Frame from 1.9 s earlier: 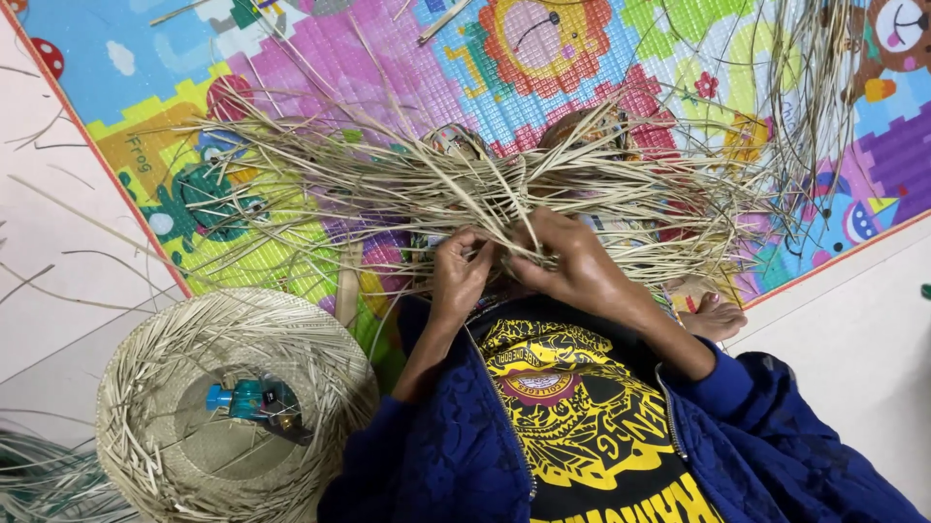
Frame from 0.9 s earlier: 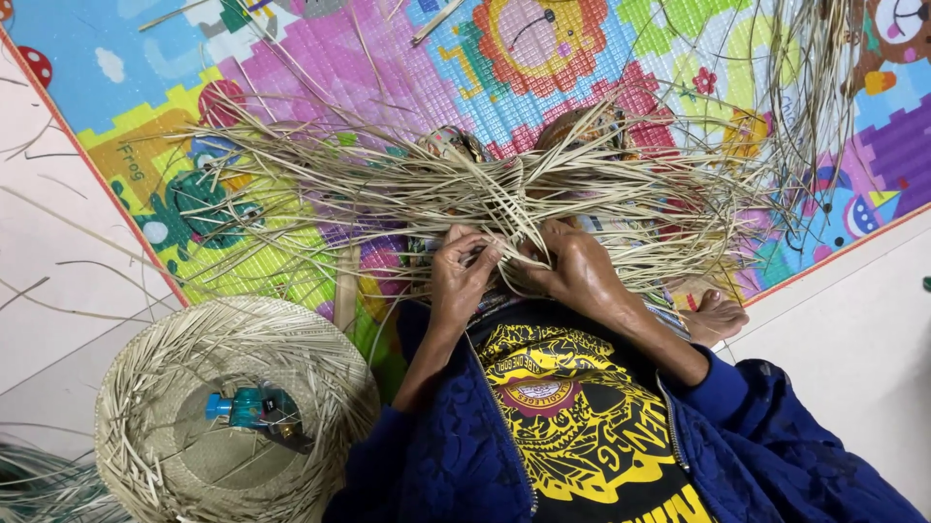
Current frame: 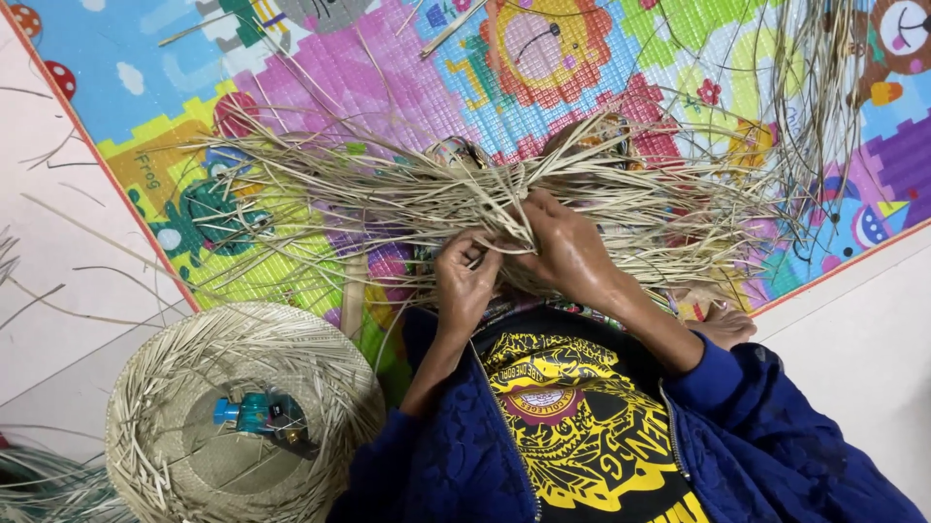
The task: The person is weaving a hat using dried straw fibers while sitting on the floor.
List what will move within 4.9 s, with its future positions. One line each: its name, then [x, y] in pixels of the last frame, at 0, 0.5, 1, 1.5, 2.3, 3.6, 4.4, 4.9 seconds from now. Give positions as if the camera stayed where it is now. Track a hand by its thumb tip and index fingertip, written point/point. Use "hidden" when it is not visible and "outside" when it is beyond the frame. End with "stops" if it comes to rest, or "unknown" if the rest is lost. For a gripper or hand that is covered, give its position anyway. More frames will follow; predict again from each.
partly woven straw hat with long loose fibers: [509, 212] [516, 214] [514, 212] [513, 214] [526, 215] [532, 211] [527, 212] [521, 215]
left hand: [509, 241]/[506, 243] [495, 256]/[495, 256] [512, 242]/[513, 236] [499, 238]/[497, 233] [518, 240]/[517, 251] [532, 240]/[522, 250] [520, 233]/[513, 236] [511, 233]/[512, 226]
right hand: [511, 252]/[516, 222] [529, 259]/[531, 255] [508, 219]/[501, 211] [525, 259]/[533, 256] [544, 265]/[564, 267] [534, 259]/[539, 255] [528, 275]/[534, 265] [526, 256]/[535, 262]

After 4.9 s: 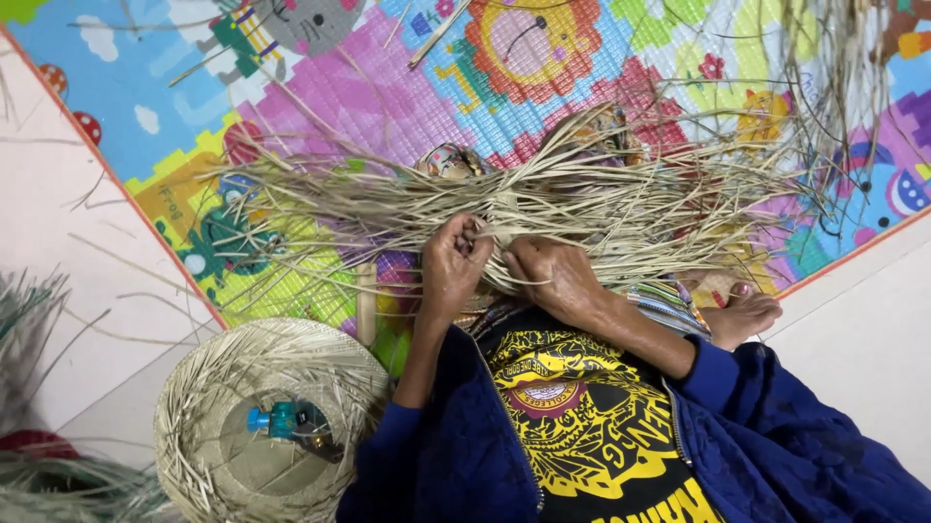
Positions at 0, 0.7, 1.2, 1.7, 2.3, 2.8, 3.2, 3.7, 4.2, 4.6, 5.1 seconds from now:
partly woven straw hat with long loose fibers: [498, 216] [495, 229] [493, 229] [493, 226] [494, 226] [495, 225] [498, 222] [501, 225] [501, 223] [496, 220] [489, 240]
left hand: [486, 236]/[487, 229] [368, 289]/[381, 290] [471, 256]/[471, 250] [474, 258]/[473, 255] [472, 260]/[470, 248] [482, 262]/[482, 261] [492, 264]/[485, 265] [489, 258]/[492, 260] [495, 267]/[493, 264] [492, 259]/[477, 252] [494, 249]/[478, 228]
right hand: [508, 256]/[519, 261] [515, 249]/[529, 255] [517, 256]/[531, 261] [505, 257]/[527, 267] [498, 286]/[527, 277] [502, 279]/[513, 267] [507, 271]/[515, 263] [542, 296]/[535, 284] [506, 271]/[498, 255] [498, 257]/[492, 249] [379, 459]/[369, 445]

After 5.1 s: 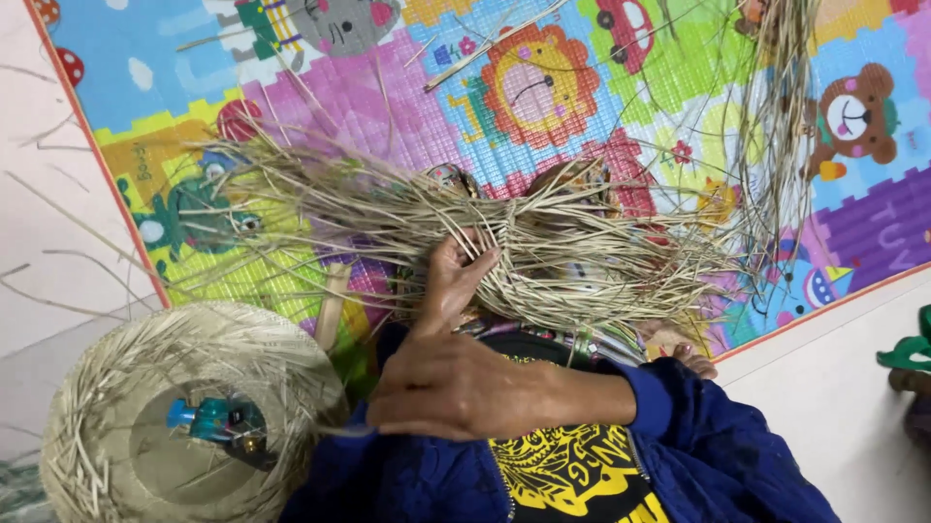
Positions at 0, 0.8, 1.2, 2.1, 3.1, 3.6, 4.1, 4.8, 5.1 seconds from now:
partly woven straw hat with long loose fibers: [508, 240] [494, 237] [493, 238] [498, 237] [499, 236] [505, 229] [504, 227] [626, 392] [549, 344]
left hand: [495, 257]/[482, 235] [464, 254]/[447, 249] [462, 270]/[455, 273] [469, 274]/[475, 280] [487, 275]/[492, 274] [484, 275]/[494, 271] [485, 282]/[491, 275] [614, 419]/[622, 412] [531, 379]/[537, 371]
right hand: [387, 427]/[376, 414] [494, 263]/[486, 239] [496, 262]/[484, 242] [504, 269]/[514, 266] [493, 297]/[499, 293] [502, 285]/[510, 284] [495, 278]/[507, 275] [627, 411]/[640, 397] [560, 387]/[550, 377]

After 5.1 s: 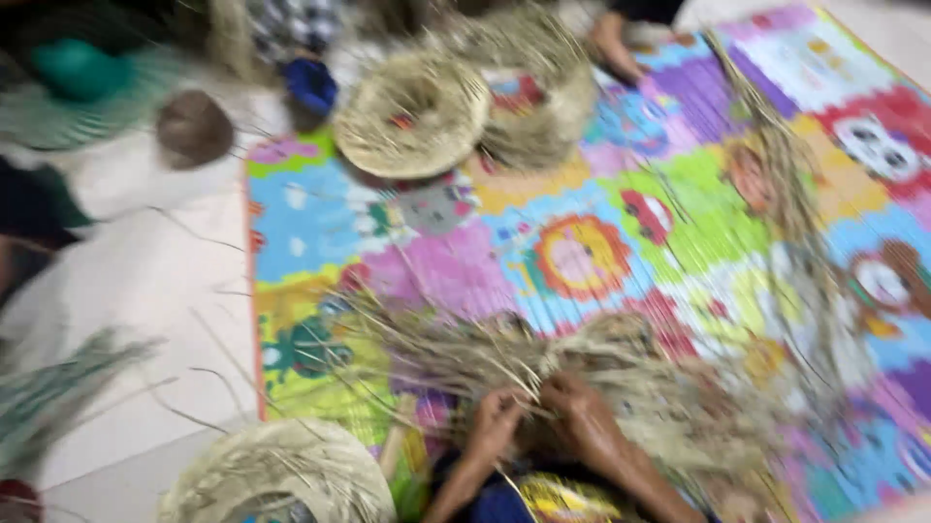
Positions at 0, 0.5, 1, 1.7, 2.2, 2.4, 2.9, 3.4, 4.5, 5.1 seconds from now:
partly woven straw hat with long loose fibers: [541, 372] [515, 247] [514, 247] [516, 244] [508, 244] [509, 246] [511, 246] stops
left hand: [521, 407]/[528, 399] [492, 274]/[497, 282] [495, 270]/[501, 283] [496, 287]/[502, 286] [486, 269]/[486, 268] [487, 279]/[489, 274] [487, 269]/[490, 287] [490, 276]/[487, 291] [493, 276]/[489, 298] [504, 287]/[500, 297]
right hand: [552, 417]/[542, 406] [515, 292]/[518, 285] [509, 298]/[520, 291] [494, 259]/[496, 272] [508, 277]/[516, 262] [491, 277]/[500, 266] [519, 294]/[527, 292] [503, 286]/[509, 289] [522, 292]/[527, 285] [505, 282]/[522, 284]

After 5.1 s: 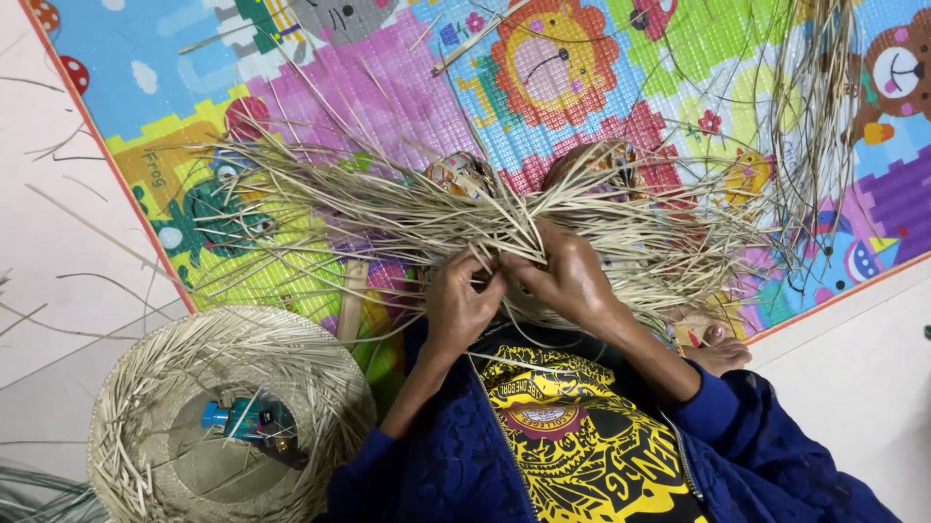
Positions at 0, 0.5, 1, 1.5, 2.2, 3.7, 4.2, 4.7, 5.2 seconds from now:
left hand: [505, 271]/[502, 281] [494, 261]/[499, 275] [498, 262]/[500, 276] [497, 259]/[499, 278] [501, 264]/[492, 273] [517, 251]/[511, 258] [521, 249]/[513, 256] [464, 218]/[463, 218] [459, 284]/[455, 289]
right hand: [504, 267]/[524, 265] [505, 268]/[521, 262] [512, 284]/[526, 275] [536, 269]/[526, 249] [517, 269]/[512, 253] [719, 220]/[786, 147] [517, 298]/[527, 252] [526, 299]/[532, 306] [520, 298]/[526, 301]

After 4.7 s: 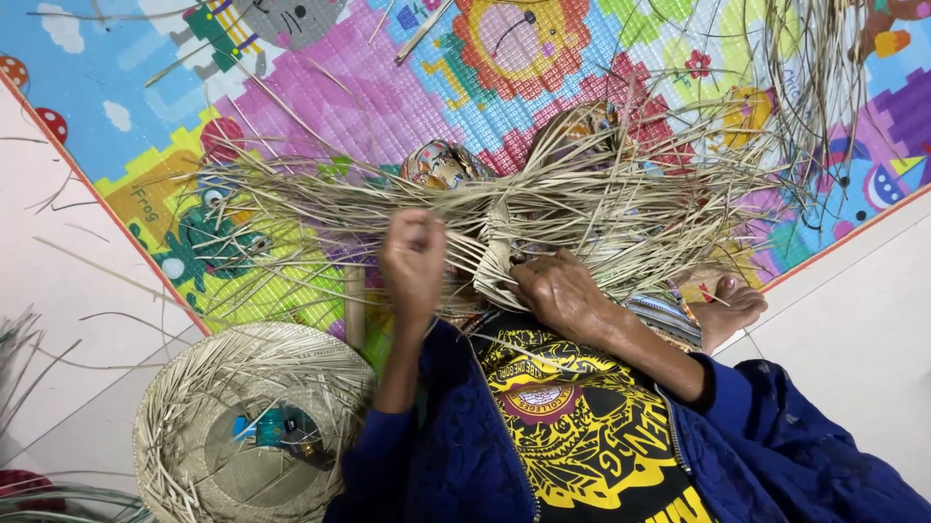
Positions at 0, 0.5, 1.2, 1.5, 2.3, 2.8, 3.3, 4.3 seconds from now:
partly woven straw hat with long loose fibers: [498, 232] [493, 234] [491, 237] [494, 237] [488, 237] [485, 252] [455, 269] [505, 283]
left hand: [434, 218]/[432, 218] [434, 287]/[433, 292] [467, 270]/[461, 271] [478, 278]/[474, 281] [453, 271]/[425, 242] [462, 302]/[383, 264] [407, 303]/[370, 280] [452, 277]/[462, 263]
right hand: [515, 288]/[524, 293] [509, 288]/[517, 289] [504, 288]/[518, 294] [497, 278]/[523, 303] [590, 269]/[567, 257] [665, 286]/[652, 190] [503, 242]/[508, 234] [725, 317]/[690, 282]

